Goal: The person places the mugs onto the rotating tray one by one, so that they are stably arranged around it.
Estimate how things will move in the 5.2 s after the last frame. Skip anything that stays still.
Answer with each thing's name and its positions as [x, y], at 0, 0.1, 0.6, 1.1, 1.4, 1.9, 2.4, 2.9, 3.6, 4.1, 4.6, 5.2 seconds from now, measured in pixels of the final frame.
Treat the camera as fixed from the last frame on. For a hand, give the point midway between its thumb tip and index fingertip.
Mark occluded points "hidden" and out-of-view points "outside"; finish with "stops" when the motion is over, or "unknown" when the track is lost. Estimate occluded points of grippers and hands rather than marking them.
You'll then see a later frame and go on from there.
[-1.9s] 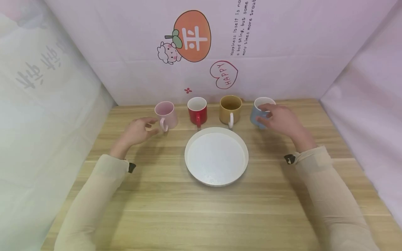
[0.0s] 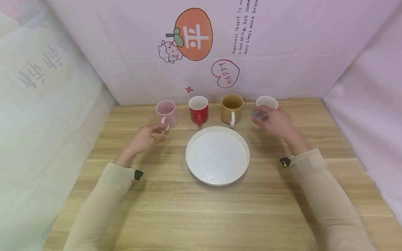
left hand: [171, 132] [171, 132] [176, 133] [178, 135] [179, 137] [182, 139] [186, 142] [188, 144] [190, 146] stops
right hand: [257, 115] [257, 115] [256, 115] [254, 115] [253, 115] [250, 117] [248, 116] [246, 115] [242, 116] [241, 116] [238, 117] [237, 119]

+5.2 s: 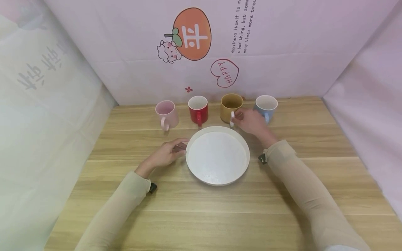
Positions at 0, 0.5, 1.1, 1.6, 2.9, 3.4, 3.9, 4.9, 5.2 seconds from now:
yellow mug with white handle: [232, 108] [231, 108] [230, 109] [230, 110] [232, 110] [232, 110] [232, 110] [227, 113] [223, 116]
right hand: [237, 118] [240, 117] [243, 116] [242, 118] [247, 119] [249, 119] [250, 119] [247, 121] [243, 123]

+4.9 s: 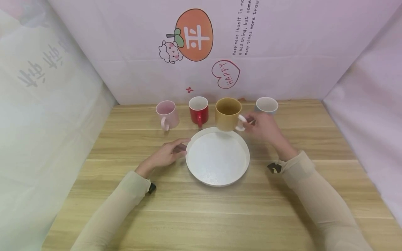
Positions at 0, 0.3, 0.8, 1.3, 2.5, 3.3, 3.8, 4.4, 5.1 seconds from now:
yellow mug with white handle: [228, 114] [224, 117] [219, 120] [213, 125] [205, 135] stops
right hand: [247, 123] [244, 125] [238, 129] [232, 133] [225, 141] [224, 138] [224, 133] [224, 131] [228, 128]

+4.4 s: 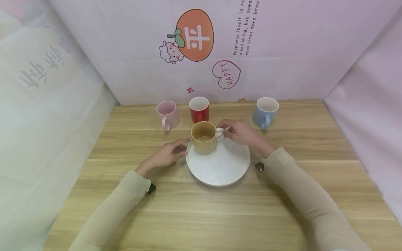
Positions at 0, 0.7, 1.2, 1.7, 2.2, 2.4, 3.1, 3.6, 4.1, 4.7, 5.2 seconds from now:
right hand: [224, 131] [228, 128] [233, 126] [239, 124] [245, 122] [247, 121] [255, 118] [262, 117] [268, 117] [273, 116] [275, 119]

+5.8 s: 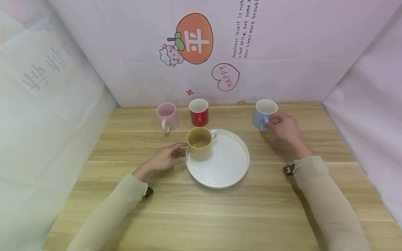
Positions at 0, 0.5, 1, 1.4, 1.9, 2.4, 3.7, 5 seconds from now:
light blue mug: [264, 114] [265, 114] [261, 114] [260, 114] [260, 114] [261, 113] [257, 114] [249, 115]

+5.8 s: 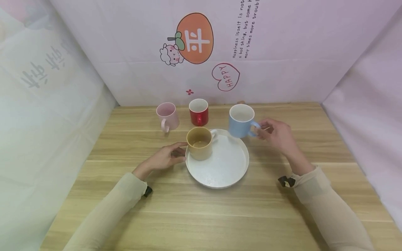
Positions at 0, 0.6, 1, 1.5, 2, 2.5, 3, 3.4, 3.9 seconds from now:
light blue mug: [241, 121] [236, 125] [232, 130] [229, 133] [225, 134] stops
right hand: [260, 128] [256, 132] [252, 136] [248, 139] [244, 141] [241, 142] [242, 144] [242, 142] [242, 140]

